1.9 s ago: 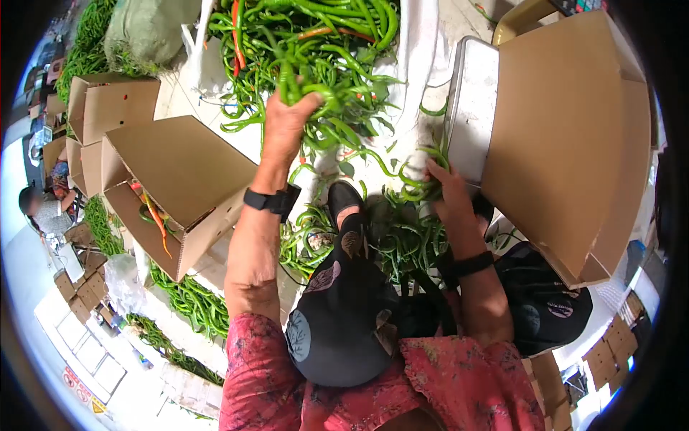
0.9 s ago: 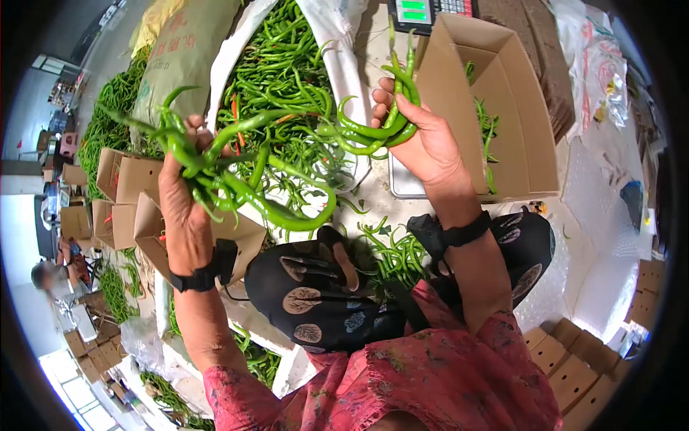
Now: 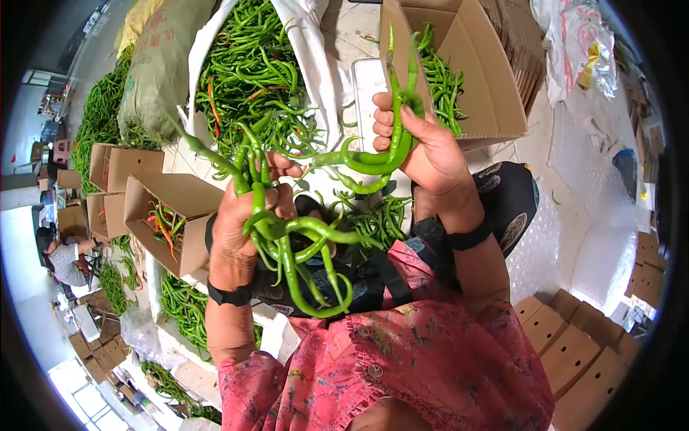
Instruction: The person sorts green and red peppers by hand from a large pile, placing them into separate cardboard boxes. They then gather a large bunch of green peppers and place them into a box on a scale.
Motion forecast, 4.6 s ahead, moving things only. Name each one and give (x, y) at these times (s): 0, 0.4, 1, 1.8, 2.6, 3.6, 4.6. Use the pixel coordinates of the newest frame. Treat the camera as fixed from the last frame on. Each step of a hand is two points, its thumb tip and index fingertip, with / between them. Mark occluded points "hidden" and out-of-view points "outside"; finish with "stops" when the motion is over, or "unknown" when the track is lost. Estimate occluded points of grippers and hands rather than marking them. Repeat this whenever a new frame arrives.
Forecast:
bunch of green peppers: (274, 221) (307, 225) (328, 218) (326, 228) (327, 205) (330, 218) (316, 196)
small bunch of green peppers: (392, 140) (393, 144) (387, 182) (379, 192) hidden hidden hidden
curly green pepper: hidden hidden hidden hidden (327, 190) (414, 91) hidden
left hand: (272, 198)/(282, 161) (313, 209)/(313, 171) (325, 195)/(326, 172) (316, 201)/(311, 169) (320, 182)/(318, 158) (346, 207)/(339, 179) (301, 163)/(319, 135)
right hand: (406, 107)/(373, 100) (412, 122)/(383, 113) (401, 186)/(367, 159) (380, 193)/(358, 183) (337, 210)/(337, 174) (432, 93)/(428, 81) (343, 220)/(344, 192)

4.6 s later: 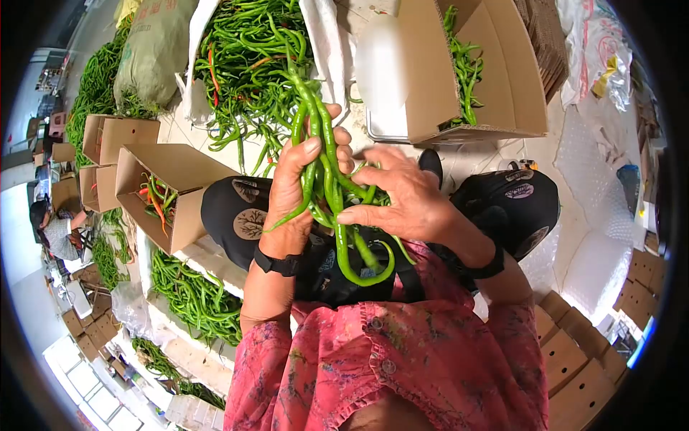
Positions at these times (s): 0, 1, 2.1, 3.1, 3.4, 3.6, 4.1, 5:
bunch of green peppers: (325, 178) (340, 189) (376, 169) (427, 174) (421, 180) (417, 166) (358, 163) (326, 165)
left hand: (312, 139)/(332, 109) (337, 148)/(341, 124) (287, 139)/(283, 120) (359, 185)/(362, 179) (350, 182)/(350, 179) (361, 145)/(357, 123) (382, 185)/(374, 162) (328, 174)/(335, 149)
right hand: (353, 207)/(356, 175) (404, 103)/(394, 108) (371, 206)/(366, 177) (414, 194)/(412, 184) (411, 199)/(408, 191) (406, 174)/(396, 175) (379, 201)/(380, 168) (458, 154)/(444, 158)

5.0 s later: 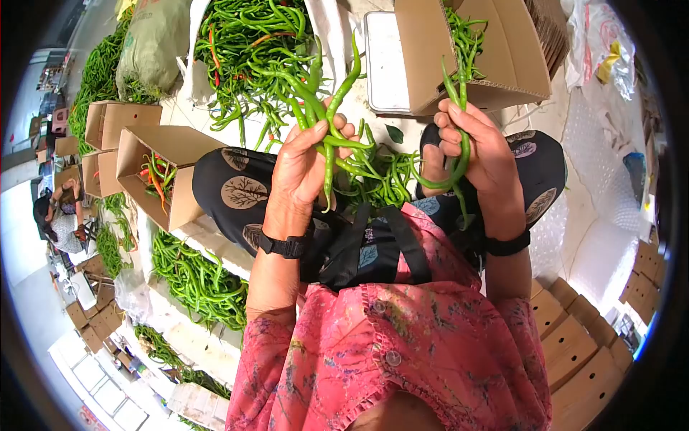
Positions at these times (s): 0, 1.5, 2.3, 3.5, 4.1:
bunch of green peppers: (321, 116) (489, 109) hidden hidden hidden
left hand: (323, 124)/(331, 102) (367, 148)/(369, 126) (265, 123)/(266, 120) (266, 70)/(265, 71) (264, 114)/(260, 107)
right hand: (457, 104)/(443, 109) (476, 115)/(450, 95) (363, 95)/(358, 102) (285, 79)/(284, 65) (314, 93)/(321, 95)

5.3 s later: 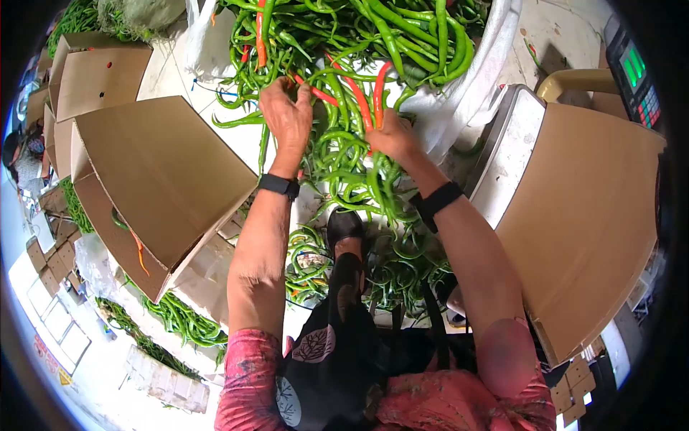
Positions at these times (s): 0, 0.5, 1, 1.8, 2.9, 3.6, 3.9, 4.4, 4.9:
long red pepper: (355, 95) (361, 93) (409, 107) (383, 118) (242, 155) (253, 178) (231, 181) (61, 250) (136, 248)
red-orange pepper: (379, 92) (379, 100) (423, 113) (399, 105) hidden (291, 76) (285, 94) (393, 132) (320, 130)
thin red pepper: (321, 95) (326, 106) (296, 151) (361, 157) hidden hidden hidden (171, 190) (231, 131)
orange-green pepper: hidden (295, 86) (252, 144) (281, 161) (194, 192) (209, 265) (193, 299) (104, 325) hidden
left hand: (302, 87)/(290, 83) (306, 90)/(302, 85) (255, 156)/(275, 144) (301, 170)/(310, 151) (245, 234)/(241, 174) (293, 313)/(265, 250) (237, 336)/(217, 259) (54, 304)/(54, 275) (241, 373)/(203, 332)
right hand: (369, 137)/(381, 123) (384, 122)/(393, 118) (419, 162)/(413, 146) (378, 174)/(380, 166) (460, 194)/(441, 174) (238, 278)/(256, 247) (214, 333)/(211, 285) (376, 249)/(354, 217) (231, 346)/(207, 318)

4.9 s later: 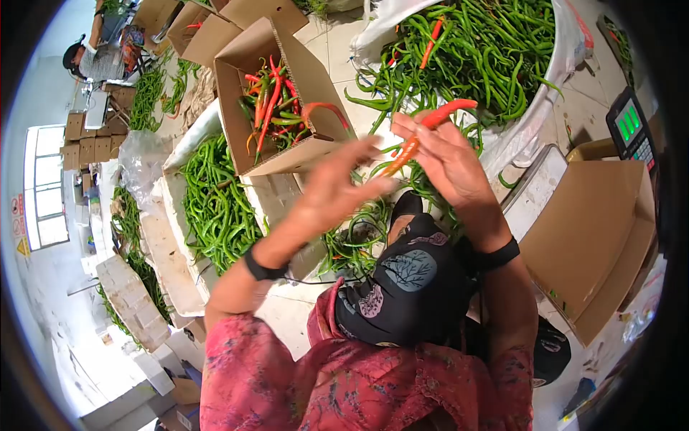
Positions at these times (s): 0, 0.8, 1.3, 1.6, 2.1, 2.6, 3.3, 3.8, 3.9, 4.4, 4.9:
red-orange pepper: (425, 127) (208, 191) stops
bunch of green peppers: hidden (431, 150) (431, 150) (432, 151) (438, 135) (439, 132) (434, 129) (426, 79) (432, 91) (519, 192) (510, 218)
curved green pepper: hidden hidden hidden hidden hidden hidden (467, 165) (577, 192) (584, 210) (629, 281) (607, 284)
long wavy green pepper: hidden hidden hidden hidden hidden hidden hidden (489, 29) (517, 30) (635, 217) (595, 248)
left hand: (388, 178)/(379, 140) (399, 192)/(401, 179) (425, 171)/(423, 142) (429, 157)/(429, 149) (438, 135)/(429, 124) (465, 143)/(438, 132) (454, 133)/(451, 127) (449, 58)/(465, 50) (471, 68)/(486, 53) (588, 284)/(591, 220) (546, 302)/(549, 262)
right hand: (427, 127)/(412, 117) (466, 200)/(475, 194) (451, 185)/(471, 168) (484, 177)/(492, 174) (475, 152)/(470, 149) (441, 153)/(443, 144) (472, 178)/(475, 167) (565, 205)/(558, 198) (574, 218)/(568, 211) (615, 290)/(615, 269) (592, 297)/(585, 265)

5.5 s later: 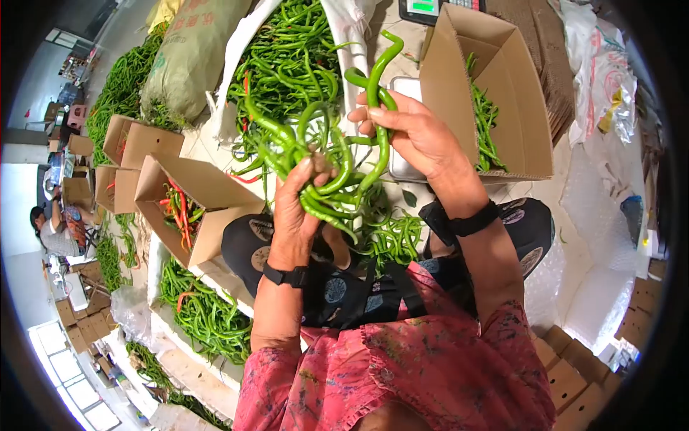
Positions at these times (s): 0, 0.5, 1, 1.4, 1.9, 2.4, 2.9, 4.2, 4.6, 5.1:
bunch of green peppers: (314, 167) (307, 160) (287, 171) (281, 183) (306, 194) (322, 187) (321, 179) (331, 166) (292, 169) (312, 181)
curved green pepper: (368, 86) (388, 89) (418, 210) (527, 89) (467, 80) hidden hidden hidden hidden hidden
long wavy green pepper: (377, 108) (460, 108) (409, 247) (516, 138) hidden hidden hidden hidden hidden hidden
hooked green pepper: hidden (310, 114) (290, 137) (286, 128) (319, 147) (359, 141) (476, 96) hidden hidden hidden
small bunch of green peppers: hidden hidden hidden hidden hidden hidden hidden (355, 180) (381, 168) (448, 177)
left hand: (307, 163)/(313, 149) (306, 166)/(308, 150) (289, 170)/(284, 163) (262, 177)/(279, 163) (277, 187)/(308, 179) (321, 175)/(332, 164) (339, 181)/(342, 162) (336, 178)/(331, 143) (304, 159)/(309, 153) (305, 170)/(321, 143)
right hand: (376, 109)/(358, 99) (417, 142)/(404, 123) (432, 214)/(420, 205) (539, 102)/(532, 83) (368, 141)/(372, 116) (378, 143)/(372, 145) (502, 82)/(515, 58) (355, 190)/(359, 181) (383, 163)/(371, 161) (447, 189)/(439, 190)

